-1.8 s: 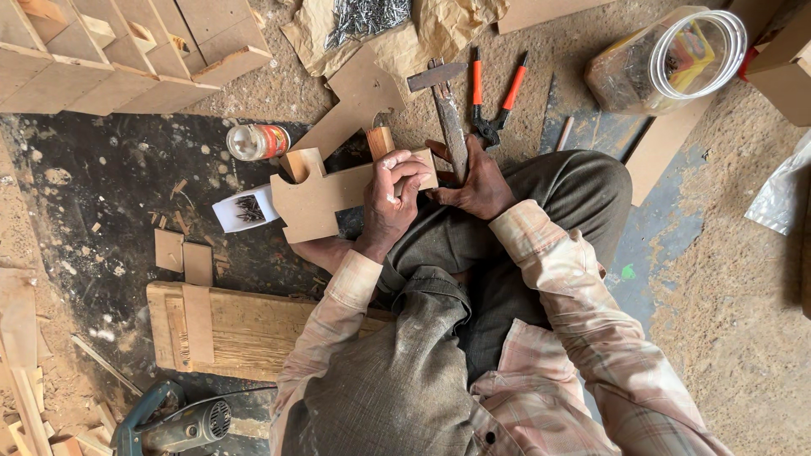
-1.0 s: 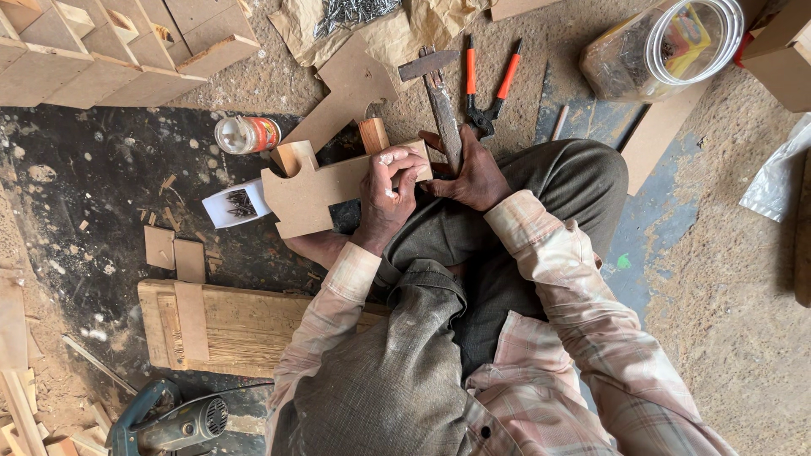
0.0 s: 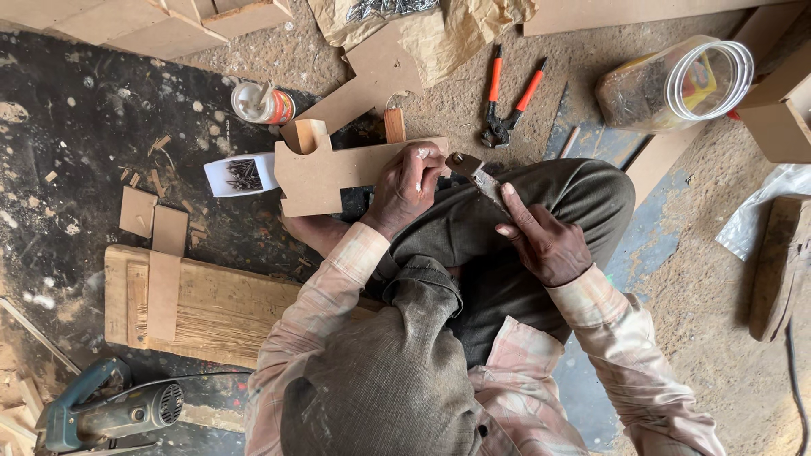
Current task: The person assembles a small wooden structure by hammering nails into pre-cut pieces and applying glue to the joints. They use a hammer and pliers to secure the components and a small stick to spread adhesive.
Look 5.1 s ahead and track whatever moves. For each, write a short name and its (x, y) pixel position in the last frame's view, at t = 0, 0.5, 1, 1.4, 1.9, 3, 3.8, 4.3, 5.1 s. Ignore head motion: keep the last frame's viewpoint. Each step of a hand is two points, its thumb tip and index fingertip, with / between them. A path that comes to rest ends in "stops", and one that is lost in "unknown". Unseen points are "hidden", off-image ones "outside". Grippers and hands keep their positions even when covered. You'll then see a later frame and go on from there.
hammer with wooden handle: (485, 182) (480, 181) (478, 183) (486, 183) (479, 181) (516, 126) (494, 159) (481, 181) (473, 182)
left hand: (437, 165)/(433, 153) (439, 165)/(433, 155) (439, 167)/(432, 155) (439, 171)/(434, 151) (437, 169)/(434, 150) (447, 185)/(436, 122) (447, 182)/(432, 127) (434, 178)/(429, 128) (438, 174)/(428, 127)
right hand: (500, 233)/(506, 185) (503, 230)/(502, 189) (503, 227)/(502, 187) (505, 228)/(509, 187) (502, 227)/(502, 186) (480, 185)/(500, 174) (490, 213)/(520, 166) (496, 231)/(500, 190) (499, 233)/(492, 194)

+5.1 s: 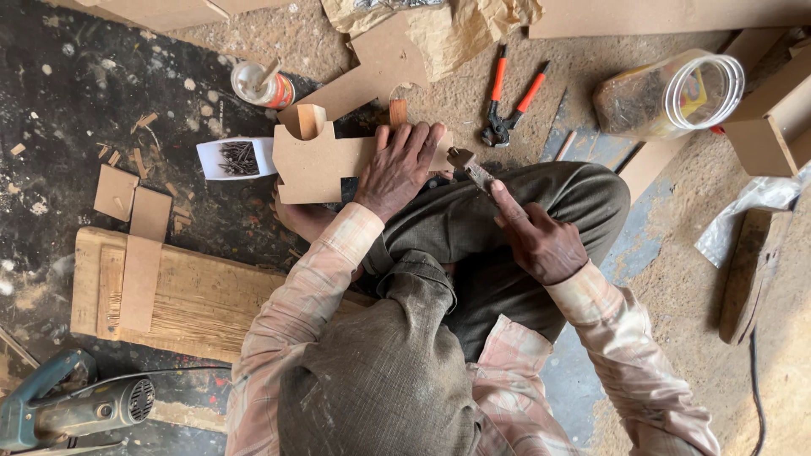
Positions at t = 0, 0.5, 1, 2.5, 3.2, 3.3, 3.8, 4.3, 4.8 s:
hammer with wooden handle: (479, 176) (493, 179) (481, 174) (487, 162) (491, 91) (492, 89) (485, 92) (484, 94) (484, 87)
wooden toy truck body assembly: (355, 156) (355, 156) (354, 156) (355, 156) (358, 142) (360, 140) (363, 139) (369, 137) (370, 130)
left hand: (443, 168)/(437, 119) (438, 167)/(435, 120) (429, 159)/(437, 119) (439, 171)/(439, 118) (435, 171)/(444, 111) (436, 168)/(447, 112) (439, 169)/(450, 113) (388, 18)/(388, 7) outside
right hand: (501, 228)/(499, 189) (503, 222)/(508, 184) (502, 224)/(503, 185) (501, 211)/(521, 163) (460, 143)/(481, 127) (465, 133)/(482, 122) (460, 136)/(470, 119) (458, 142)/(466, 125) (456, 135)/(467, 117)

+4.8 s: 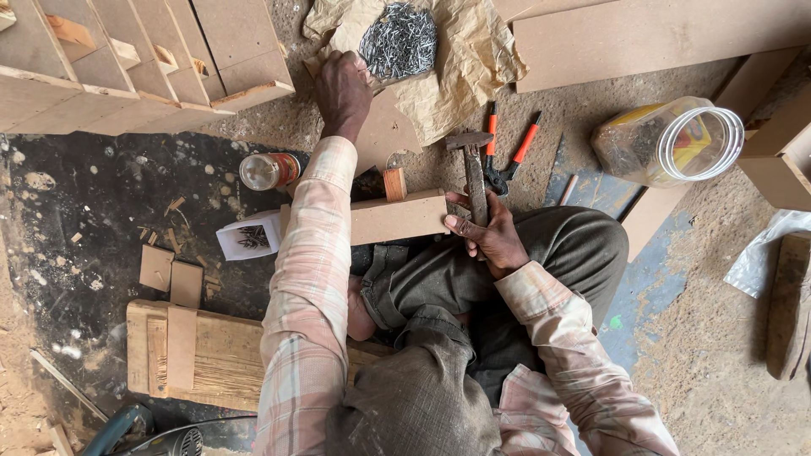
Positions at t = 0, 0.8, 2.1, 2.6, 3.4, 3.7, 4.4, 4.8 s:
hammer with wooden handle: (473, 168) (481, 172) (514, 196) (512, 206) (482, 244) (485, 241) (474, 243) (483, 246)
wooden toy truck body assembly: (367, 220) (404, 220) (365, 233) (365, 234) (359, 237) stops
left hand: (364, 71)/(357, 61) (414, 166)/(411, 157) (440, 216)/(427, 205) (440, 215)/(428, 207) (438, 224)/(433, 212) (438, 224)/(429, 215) stops
right hand: (448, 220)/(461, 194) (452, 222)/(467, 192) (495, 244)/(499, 222) (502, 255)/(505, 225) (496, 292)/(501, 254) (499, 290)/(500, 253) stops

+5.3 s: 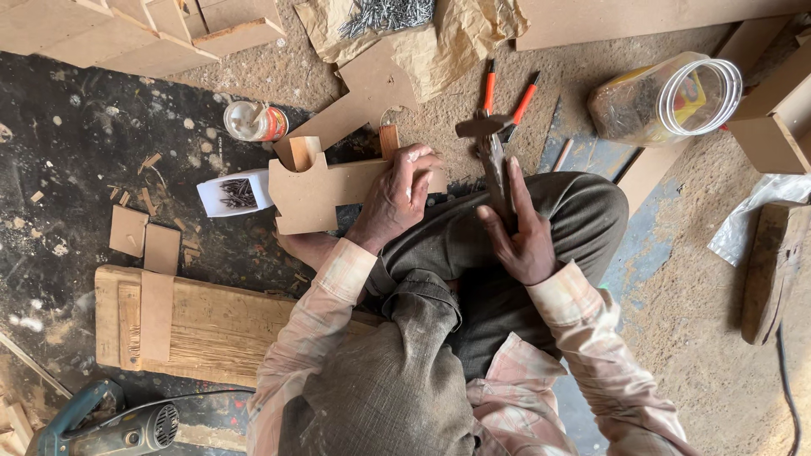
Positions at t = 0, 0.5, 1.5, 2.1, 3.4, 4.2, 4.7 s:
hammer with wooden handle: (492, 156) (478, 125) (468, 188) (469, 188) (465, 189) (464, 187) (487, 146)
left hand: (428, 174)/(424, 150) (421, 200)/(421, 192) (429, 191)/(432, 185) (427, 191)/(430, 187) (434, 195)/(437, 183) (428, 192)/(432, 186) (408, 177)/(415, 171)
right hand: (483, 210)/(518, 158) (447, 189)/(500, 130) (486, 243)/(489, 201) (489, 242)/(492, 200) (491, 244)/(486, 203) (492, 235)/(489, 194) (484, 186)/(501, 145)

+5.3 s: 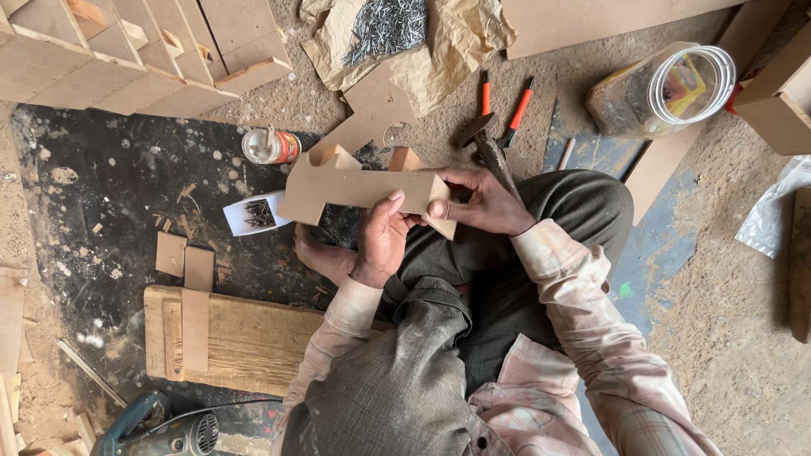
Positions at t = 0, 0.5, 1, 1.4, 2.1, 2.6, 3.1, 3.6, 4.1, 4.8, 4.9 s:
hammer with wooden handle: (490, 152) (490, 152) (490, 152) (490, 152) (490, 152) (490, 152) (490, 152) (485, 142) (515, 148) (506, 128) (505, 135)
wooden toy truck body assembly: (364, 190) (365, 177) (386, 196) (373, 188) (367, 187) (374, 193) (365, 190) (386, 210) stops
flat truck-shaped MDF side panel: (361, 124) (361, 124) (361, 124) (361, 124) (361, 124) (361, 124) (361, 124) (361, 124) (361, 124) (334, 158) (344, 178)
left hand: (394, 197)/(406, 188) (409, 176)/(425, 169) (402, 223)/(401, 199) (377, 216)/(381, 197) (377, 214)/(384, 193) (378, 218)/(390, 200) (372, 213)/(375, 189) (342, 295)/(333, 290) (350, 191)/(329, 168) (366, 181)/(348, 131) (380, 207)/(356, 157)
right hand: (437, 213)/(425, 177) (444, 209)/(451, 148) (464, 155)/(459, 136) (459, 166)/(451, 143) (453, 179)/(446, 135) (449, 194)/(445, 141) (446, 194)/(437, 147) (499, 176)/(500, 131) (491, 182)/(500, 163) (490, 158)/(507, 121) (492, 159)/(495, 126)

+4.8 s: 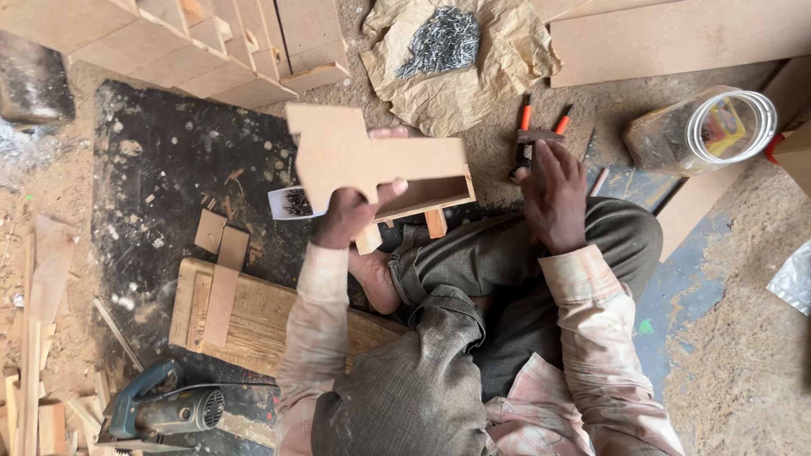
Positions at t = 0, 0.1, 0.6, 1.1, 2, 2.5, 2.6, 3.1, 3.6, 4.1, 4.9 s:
flat truck-shaped MDF side panel: (374, 158) (381, 178) (414, 185) (398, 202) (394, 195) stops
left hand: (402, 181)/(392, 133) (413, 204)/(398, 156) (470, 268)/(471, 241) (435, 223)/(444, 189) (428, 216)/(431, 188) (426, 215)/(430, 187) (425, 215)/(430, 185) (410, 215)/(422, 187) stops
right hand: (522, 175)/(542, 142) (524, 174)/(530, 144) (517, 180)/(512, 163) (508, 178)/(494, 162) (479, 198)/(478, 186) (470, 212)/(464, 161) (469, 207)/(460, 157) (472, 201)/(460, 157) (467, 208)/(460, 159) (469, 196)/(472, 178) (474, 195)/(475, 174)

